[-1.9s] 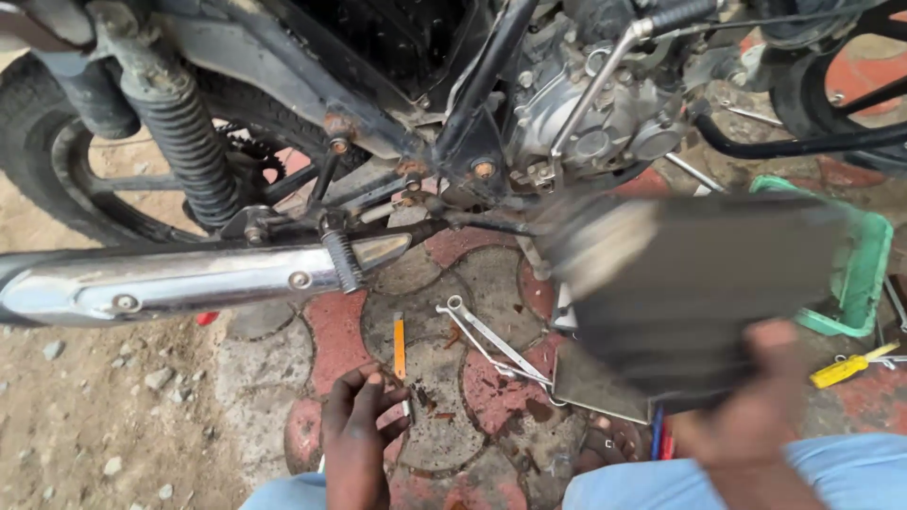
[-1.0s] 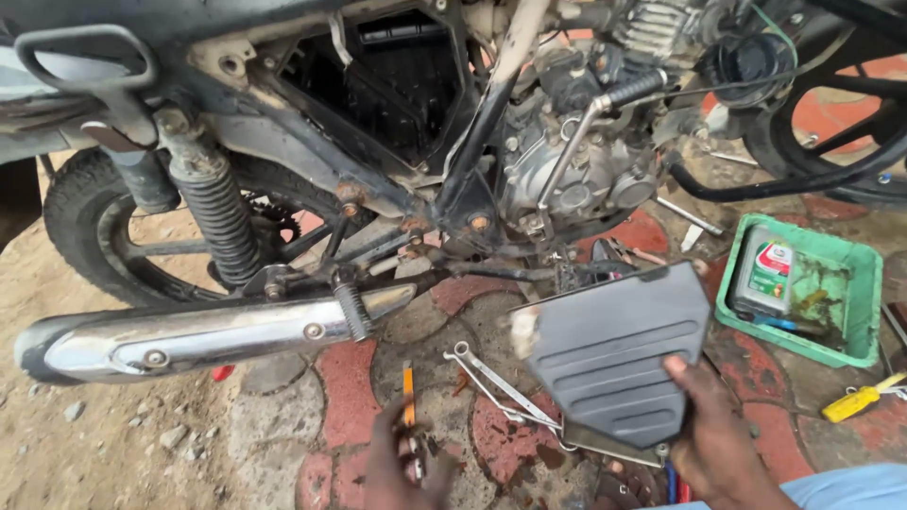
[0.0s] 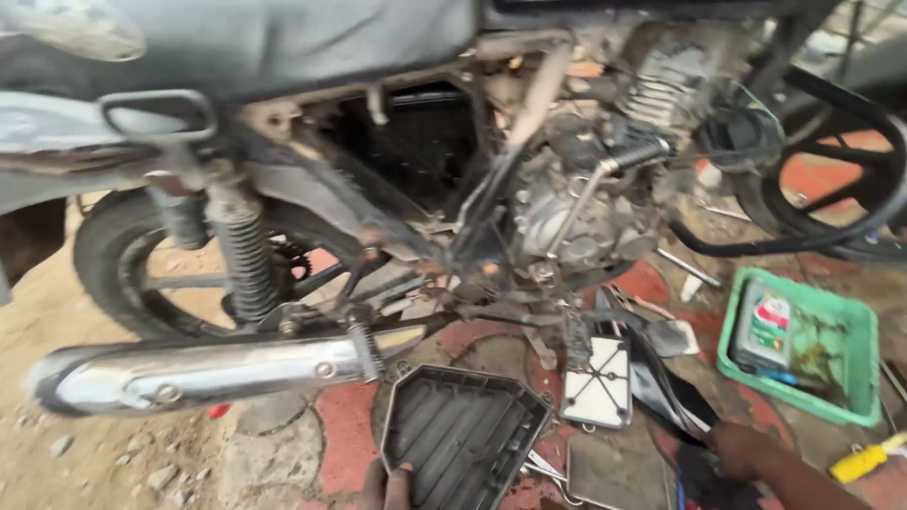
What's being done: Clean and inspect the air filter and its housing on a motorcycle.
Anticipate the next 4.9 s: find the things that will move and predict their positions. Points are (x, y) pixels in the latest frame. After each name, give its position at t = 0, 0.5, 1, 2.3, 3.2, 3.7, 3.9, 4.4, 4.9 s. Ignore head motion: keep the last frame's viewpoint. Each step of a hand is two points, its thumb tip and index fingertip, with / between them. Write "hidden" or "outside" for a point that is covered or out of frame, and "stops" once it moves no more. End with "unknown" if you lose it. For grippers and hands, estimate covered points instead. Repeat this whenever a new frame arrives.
black plastic air filter cover: (461, 436) (470, 435) (464, 441) hidden hidden hidden hidden (466, 415) (461, 413)
black cleaning rag: (709, 475) (611, 419) (410, 163) (429, 162) (428, 178) (447, 154) (410, 168) (459, 261) (733, 392)
left hand: (396, 468)/(388, 459) (411, 479)/(400, 466) (418, 488)/(386, 470) unknown
right hand: (712, 451)/(702, 426) (595, 378)/(597, 367) (413, 183)/(404, 158) (438, 173)/(443, 166) (443, 172)/(448, 167) (429, 175)/(418, 145) (412, 170)/(409, 144) (469, 263)/(447, 244) (719, 377)/(715, 358)

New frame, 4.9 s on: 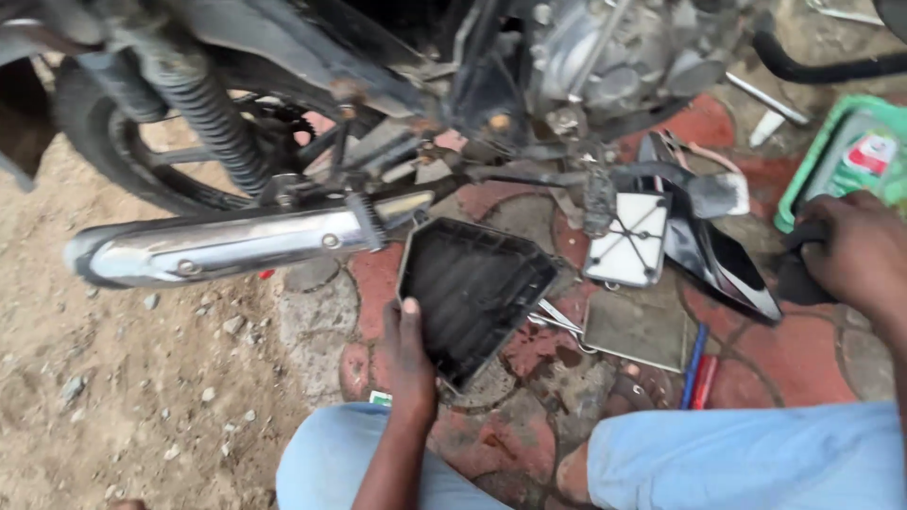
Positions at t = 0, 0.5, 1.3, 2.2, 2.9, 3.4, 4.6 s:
black plastic air filter cover: (471, 297) (490, 314) (476, 309) (552, 378) (512, 322) (493, 309) (468, 282)
black cleaning rag: (804, 265) (792, 326) stops
yellow and white foam air filter: (628, 237) (624, 238) (737, 339) (619, 325) (551, 329) (618, 289) (606, 316)
left hand: (409, 303)/(413, 292) (451, 311)/(446, 309) (419, 323)/(426, 301) (498, 354)/(503, 335) (507, 364)/(494, 343) (500, 350)/(462, 311) (495, 361)/(435, 313)
right hand: (790, 249)/(790, 226) (632, 263)/(646, 277) (692, 404)/(716, 361) (760, 273)/(702, 238) (617, 333)/(598, 311) (614, 334)/(630, 301) (607, 376)/(621, 342)

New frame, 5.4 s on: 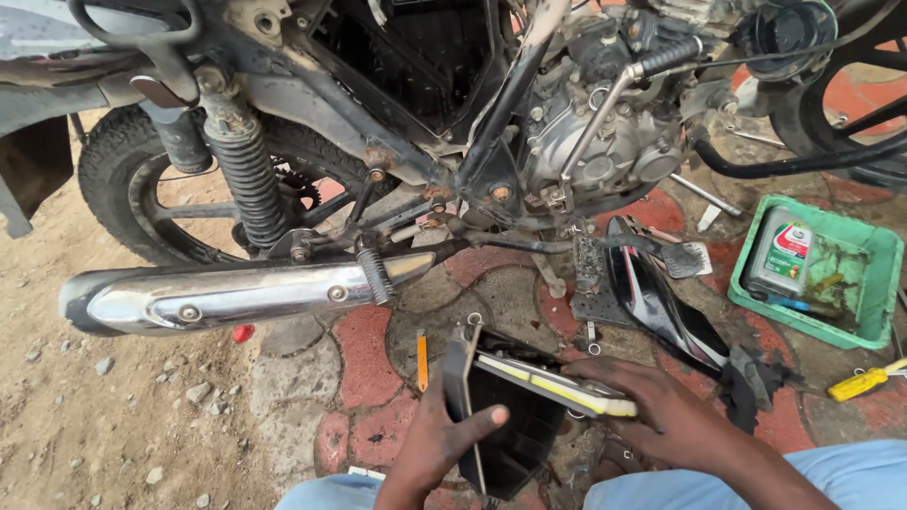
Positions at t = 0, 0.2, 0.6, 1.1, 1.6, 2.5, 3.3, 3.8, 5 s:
black plastic air filter cover: (499, 418) (490, 424) (478, 401) (489, 371) (496, 362) (504, 369) (528, 463) (510, 456) (528, 425)
yellow and white foam air filter: (553, 382) (546, 396) (542, 409) (548, 408) (575, 407) (560, 397) (563, 396) (541, 395) (543, 366)
left hand: (498, 406)/(469, 357) (499, 406)/(460, 354) (481, 406)/(449, 353) (503, 390)/(470, 341) (510, 396)/(467, 341) (518, 416)/(480, 344) (480, 375)/(467, 347) (466, 370)/(471, 349) (470, 388)/(465, 348)
right hand: (622, 427)/(575, 364) (593, 429)/(551, 370) (575, 449)/(539, 378) (565, 444)/(556, 378) (594, 426)/(575, 377) (583, 432)/(562, 363) (551, 394)/(548, 376) (529, 381)/(533, 375) (605, 390)/(592, 355)

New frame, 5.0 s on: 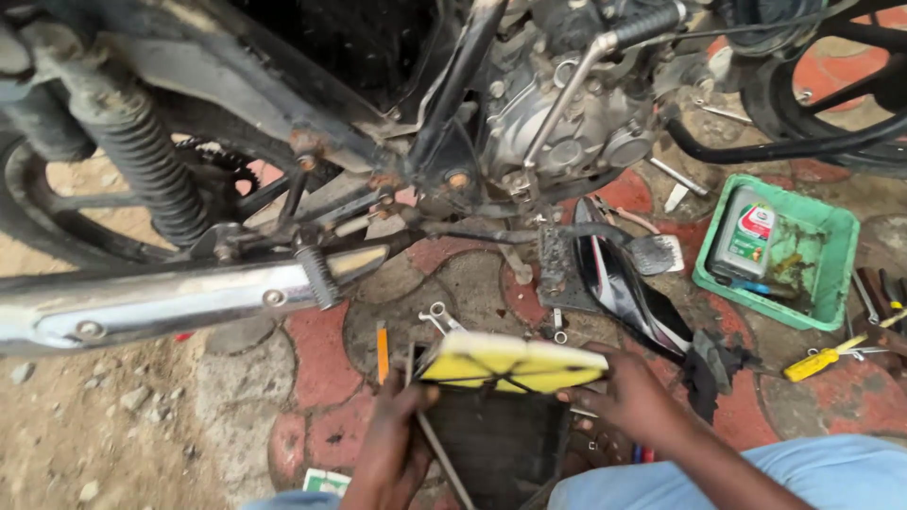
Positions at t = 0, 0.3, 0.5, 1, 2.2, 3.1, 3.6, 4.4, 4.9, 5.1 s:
black plastic air filter cover: (493, 432) (482, 433) (470, 440) (490, 474) (401, 422) (373, 419) (384, 422) (411, 442) (455, 462) (454, 467)
yellow and white foam air filter: (510, 366) (493, 367) (490, 369) (524, 422) (409, 355) (387, 346) (386, 348) (414, 366) outside outside
gray metal mesh filter screen: hidden hidden hidden hidden (574, 386) (601, 344) (584, 390) (656, 407) (645, 393) (637, 388)
left hand: (430, 395)/(426, 348) (410, 361)/(443, 362) (399, 360)/(416, 354) (449, 372)/(441, 363) (326, 356)/(338, 352) (335, 356)/(298, 353) (311, 363)/(304, 357) (312, 370)/(343, 350) outside/(389, 406) outside/(391, 412)
right hand: (575, 390)/(562, 354) (558, 380)/(560, 383) (554, 403)/(567, 414) (531, 384)/(517, 356) (583, 397)/(582, 343) (634, 358)/(637, 346) (615, 388)/(611, 370) (733, 413)/(702, 370) (694, 398)/(681, 377) (688, 391)/(675, 378)

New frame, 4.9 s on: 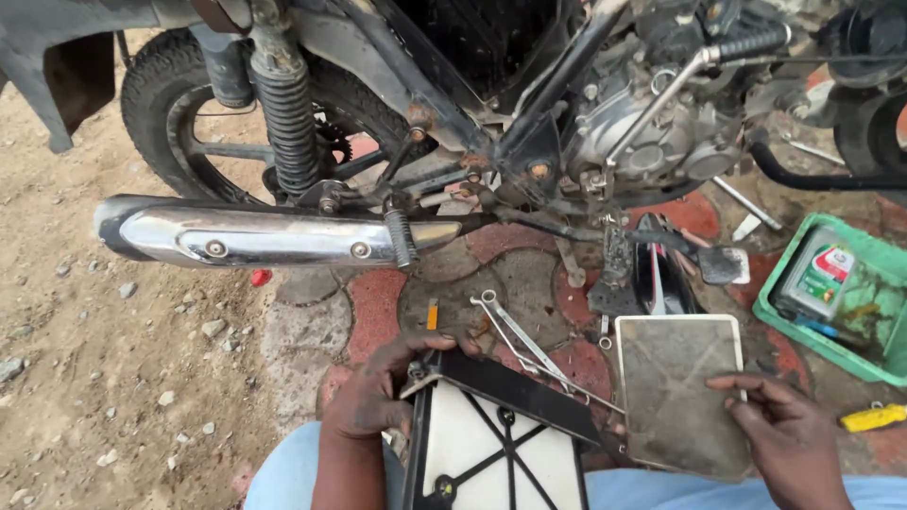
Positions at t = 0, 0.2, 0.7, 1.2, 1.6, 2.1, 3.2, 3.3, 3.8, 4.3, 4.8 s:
black plastic air filter cover: (503, 397) (502, 399) (474, 428) (470, 422) (470, 426) (475, 432) (488, 416) (490, 412) (495, 420) (512, 417) (506, 410)
yellow and white foam air filter: (499, 453) (500, 455) (501, 373) (493, 369) (498, 370) (487, 377) (495, 349) (494, 347) (510, 358) (528, 351) (532, 338)
gray metal mesh filter screen: (683, 394) (675, 386) (758, 392) (684, 392) (608, 379) (533, 387) (513, 362) (514, 360) (510, 370) (520, 368) (526, 355)
left hand: (410, 427)/(449, 343) (413, 426)/(451, 346) (452, 330)/(434, 319) (450, 331)/(419, 320) (454, 324)/(431, 321) (454, 321)/(450, 324) (451, 315)/(473, 325) (452, 316)/(473, 324) (460, 319)/(475, 323) (468, 323)/(459, 324) (469, 332)/(464, 322)
right hand: (733, 409)/(722, 387) (728, 400)/(716, 386) (759, 369)/(688, 361) (727, 392)/(684, 376) (626, 405)/(624, 381) (556, 397)/(565, 371) (542, 381)/(537, 332) (540, 380)/(534, 330) (537, 385)/(526, 338) (543, 378)/(536, 334) (578, 363)/(592, 301)

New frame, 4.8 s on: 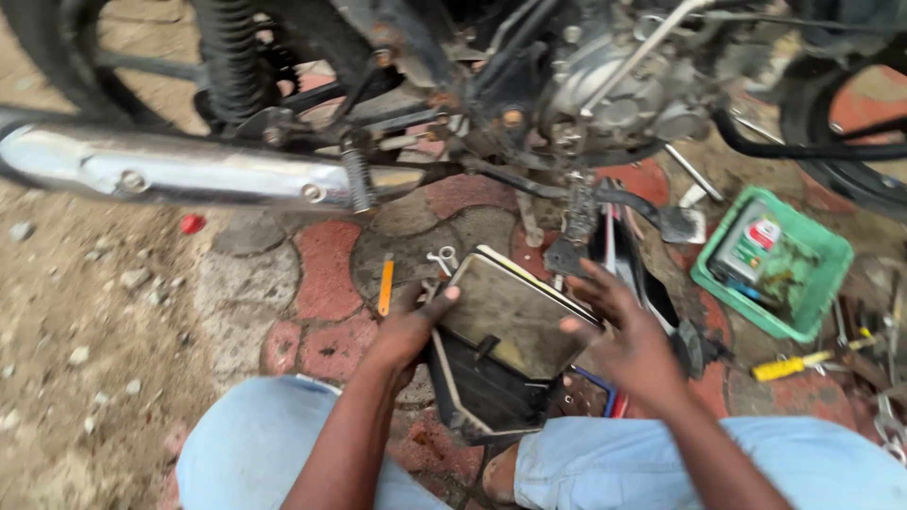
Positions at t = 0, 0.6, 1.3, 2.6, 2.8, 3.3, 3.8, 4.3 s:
black plastic air filter cover: (489, 371) (493, 370) (502, 356) (510, 366) stops
right hand: (568, 324)/(582, 264) (600, 330)/(585, 319) (598, 340)/(608, 314) (574, 342)/(589, 319) (581, 341)/(591, 330) (583, 338)/(598, 319) (590, 333)/(603, 321) (583, 333)/(599, 309)

